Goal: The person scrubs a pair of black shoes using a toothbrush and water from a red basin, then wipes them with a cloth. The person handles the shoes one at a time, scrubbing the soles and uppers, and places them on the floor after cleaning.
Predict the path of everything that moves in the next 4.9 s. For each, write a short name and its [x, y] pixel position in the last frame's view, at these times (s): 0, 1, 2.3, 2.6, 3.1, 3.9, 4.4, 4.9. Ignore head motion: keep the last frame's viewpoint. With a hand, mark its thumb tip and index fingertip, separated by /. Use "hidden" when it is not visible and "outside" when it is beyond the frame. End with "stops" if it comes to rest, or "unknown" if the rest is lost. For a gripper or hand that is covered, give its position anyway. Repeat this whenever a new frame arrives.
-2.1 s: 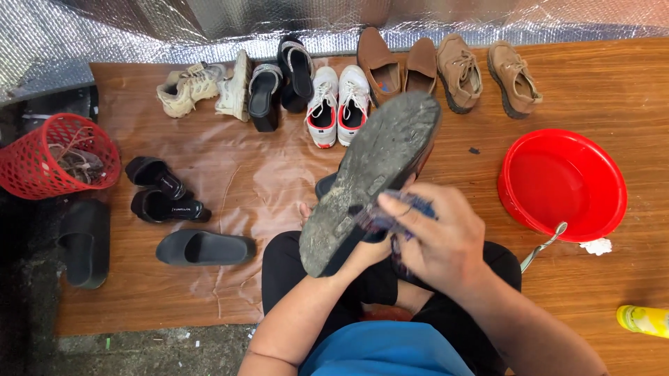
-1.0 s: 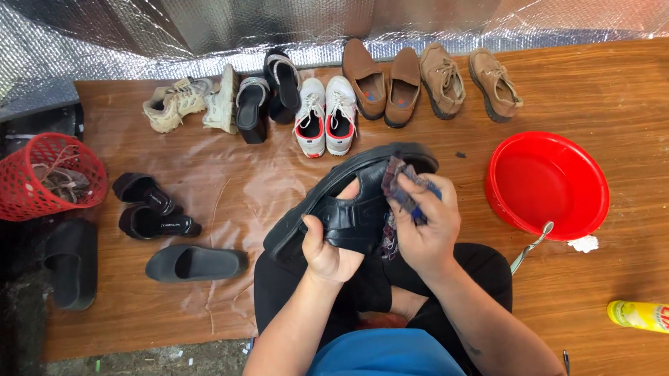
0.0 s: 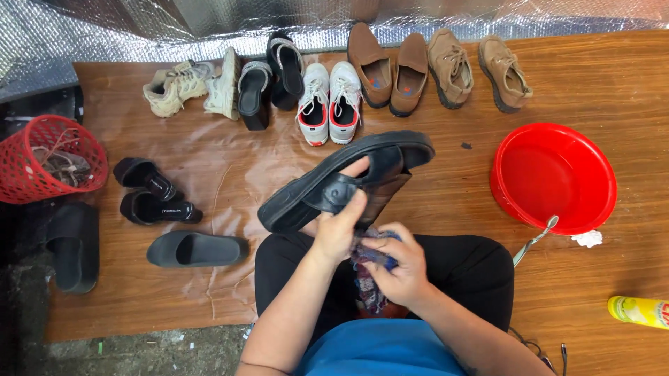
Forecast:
black leather slide sandal: [350, 180] [370, 209] [423, 188] stops
black leather slide sandal: [348, 169] [348, 169] [356, 165] [365, 163] [364, 171] [353, 201] [375, 211] [386, 218]
patchwork patterned cloth: [370, 266] [422, 224] [438, 240] [434, 234] [429, 235] [430, 237] [428, 238] [423, 241]
left hand: [355, 187]/[356, 155] [391, 231]/[383, 237] [349, 199]/[338, 175] [346, 193]/[338, 181] [339, 216]/[326, 177] [318, 192]/[320, 203] [334, 203]/[326, 206] [357, 242]/[342, 222]
right hand: [360, 259]/[363, 241] [424, 203]/[431, 194] [442, 221]/[452, 209] [426, 229]/[440, 209] [419, 228]/[427, 211] [415, 232]/[430, 211] [413, 234]/[433, 208] [419, 228]/[423, 213]

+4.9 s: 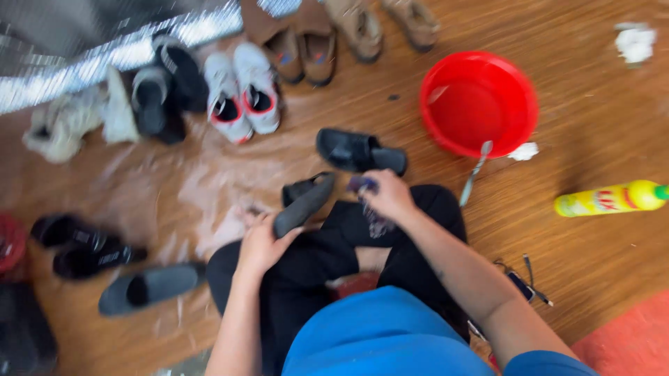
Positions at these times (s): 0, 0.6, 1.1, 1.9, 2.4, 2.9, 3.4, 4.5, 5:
black leather slide sandal: [305, 203] [301, 204] [303, 211] [307, 208] [300, 199] [297, 192] [298, 197] [290, 184] [289, 195]
patchwork patterned cloth: [371, 205] [336, 205] [333, 210] [349, 207] [350, 202] [308, 244] [356, 216] [339, 240] [339, 240]
toothbrush: [475, 172] [475, 172] [475, 172] [475, 172] [475, 172] [475, 172] [475, 172] [480, 169] [492, 133]
left hand: [301, 229]/[283, 214] [309, 237]/[292, 226] [314, 242]/[295, 231] [313, 241]/[297, 230] [304, 228]/[289, 216] [301, 229]/[288, 220] [304, 229]/[292, 219] [244, 201]/[246, 198] [303, 238]/[306, 216]
right hand: [364, 193]/[364, 177] [328, 183]/[334, 178] [324, 198]/[329, 191] [343, 189]/[348, 186] [346, 183]/[349, 176] [294, 230]/[291, 220] [349, 193]/[352, 187] [453, 192]/[467, 194] [481, 155]/[482, 153]

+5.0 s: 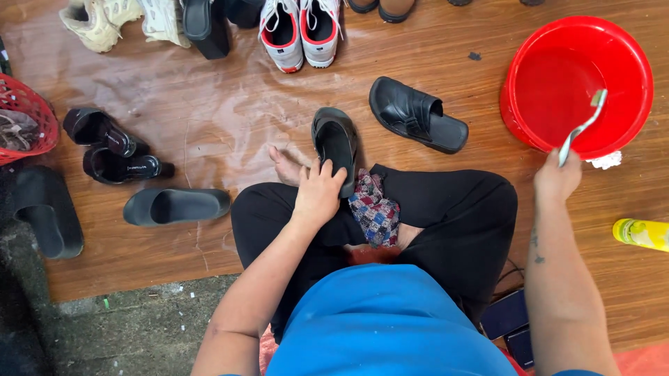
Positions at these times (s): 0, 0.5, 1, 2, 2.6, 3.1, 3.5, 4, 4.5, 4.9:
black leather slide sandal: [334, 148] [333, 127] [334, 124] [323, 115] [337, 124] stops
toothbrush: [581, 127] [552, 131] [548, 130] [539, 144] [551, 159] [560, 159] [555, 161] [536, 108] [406, 113] [401, 119]
left hand: [334, 194]/[342, 172] [342, 179]/[346, 157] [359, 157]/[353, 151] [305, 121]/[317, 119] [362, 137]/[359, 146] [360, 137]/[356, 144] [350, 133]/[344, 130] [344, 125]/[342, 130] [357, 130]/[353, 130] [357, 129]/[353, 130]
right hand: [556, 150]/[558, 149] [554, 138]/[552, 144] [551, 136]/[552, 140] [532, 159]/[522, 165] [533, 180]/[523, 190] [541, 185]/[535, 185] [525, 188]/[524, 184] [524, 137]/[507, 135] [411, 128]/[409, 126] [399, 137]/[401, 127]

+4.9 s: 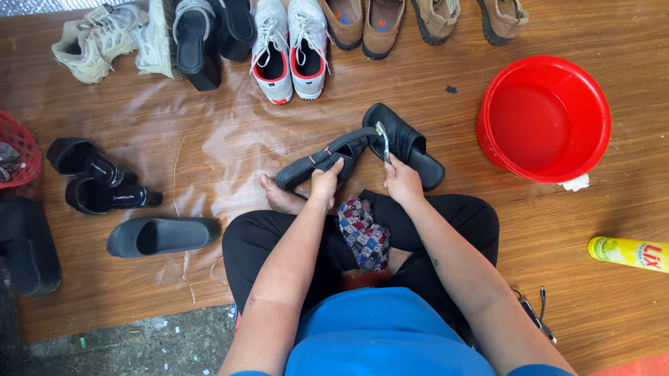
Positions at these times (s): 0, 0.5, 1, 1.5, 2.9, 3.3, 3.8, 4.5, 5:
black leather slide sandal: [327, 157] [324, 160] [325, 157] [323, 158] [297, 145] [296, 149] [314, 144] stops
toothbrush: [386, 148] [368, 149] [358, 152] [373, 145] [369, 157] [364, 160] [363, 155] [358, 138] [352, 123]
left hand: [344, 157]/[340, 158] [346, 158]/[342, 160] [342, 157]/[338, 161] [344, 156]/[339, 160] [336, 168]/[330, 147] [321, 152]/[312, 135] [333, 139]/[318, 126] [330, 157]/[314, 108] [315, 139]/[314, 106]
right hand: [385, 165]/[387, 156] [372, 171]/[372, 156] [367, 175]/[365, 159] [377, 169]/[376, 153] [372, 176]/[372, 159] [370, 179]/[367, 159] [366, 175]/[363, 155] [362, 161]/[359, 143] [359, 146]/[355, 127]

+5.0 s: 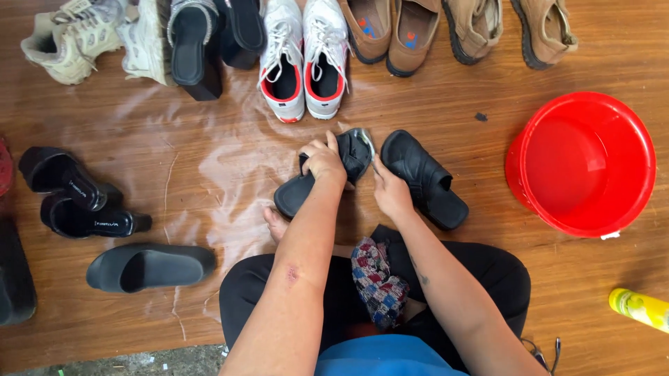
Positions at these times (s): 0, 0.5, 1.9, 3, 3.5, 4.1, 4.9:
toothbrush: [372, 153] [381, 167] [377, 154] [377, 160] [376, 178] [371, 170] [380, 178]
left hand: [329, 168]/[330, 130] [328, 170]/[330, 128] [331, 175]/[329, 129] [335, 183]/[328, 131] [339, 185]/[328, 131] [348, 190]/[328, 132] [354, 189]/[329, 134]
right hand: [379, 180]/[375, 156] [388, 195]/[385, 174] [384, 180]/[379, 162] [382, 188]/[378, 167] [377, 207]/[375, 186] [371, 198]/[370, 179] [377, 199]/[380, 181]

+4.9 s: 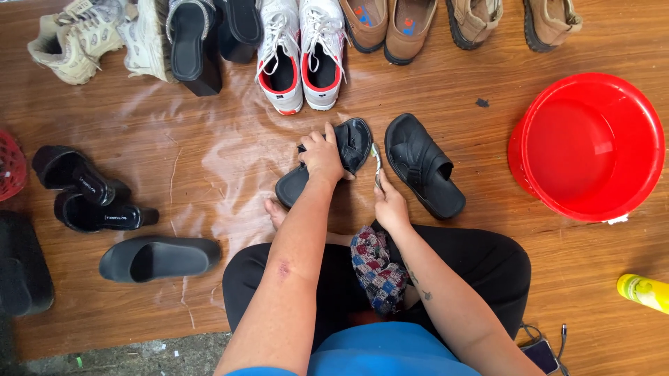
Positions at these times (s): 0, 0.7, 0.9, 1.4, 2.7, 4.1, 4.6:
black leather slide sandal: [324, 162] [332, 160] [334, 161] [319, 174] stops
toothbrush: [377, 167] [421, 164] [432, 165] [389, 180] [384, 198] [389, 195] [376, 183]
left hand: [353, 179]/[326, 125] [328, 181]/[319, 142] [348, 168]/[318, 143] [339, 192]/[333, 157] [361, 209]/[333, 152] stops
right hand: [375, 189]/[378, 171] [411, 197]/[413, 183] [418, 199]/[419, 181] [387, 206]/[390, 192] [398, 218]/[386, 203] [409, 215]/[395, 199] [392, 200]/[381, 187]

